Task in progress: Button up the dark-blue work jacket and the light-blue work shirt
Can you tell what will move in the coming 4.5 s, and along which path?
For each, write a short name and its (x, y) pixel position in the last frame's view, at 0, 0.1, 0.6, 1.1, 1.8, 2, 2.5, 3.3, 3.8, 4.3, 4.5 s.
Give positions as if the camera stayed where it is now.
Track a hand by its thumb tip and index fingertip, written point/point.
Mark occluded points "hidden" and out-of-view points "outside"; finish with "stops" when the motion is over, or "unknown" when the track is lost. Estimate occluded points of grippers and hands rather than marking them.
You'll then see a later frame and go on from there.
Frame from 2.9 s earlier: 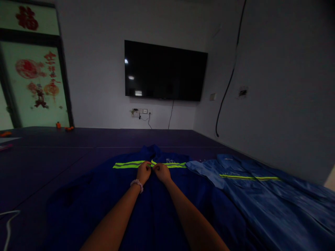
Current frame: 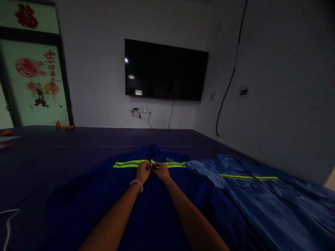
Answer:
left hand: (150, 169)/(151, 166) (150, 169)/(152, 166) (150, 167)/(152, 166) (150, 165)/(152, 162) (156, 170)/(157, 164) (152, 177)/(153, 168) (150, 192)/(158, 179) (150, 191)/(157, 181) (151, 188)/(156, 182) (151, 188)/(155, 181) (150, 191)/(155, 181)
right hand: (153, 170)/(152, 166) (154, 171)/(152, 166) (155, 170)/(152, 166) (156, 167)/(153, 166) (156, 175)/(150, 174) (156, 184)/(152, 178) (155, 188)/(156, 189) (158, 189)/(154, 190) stops

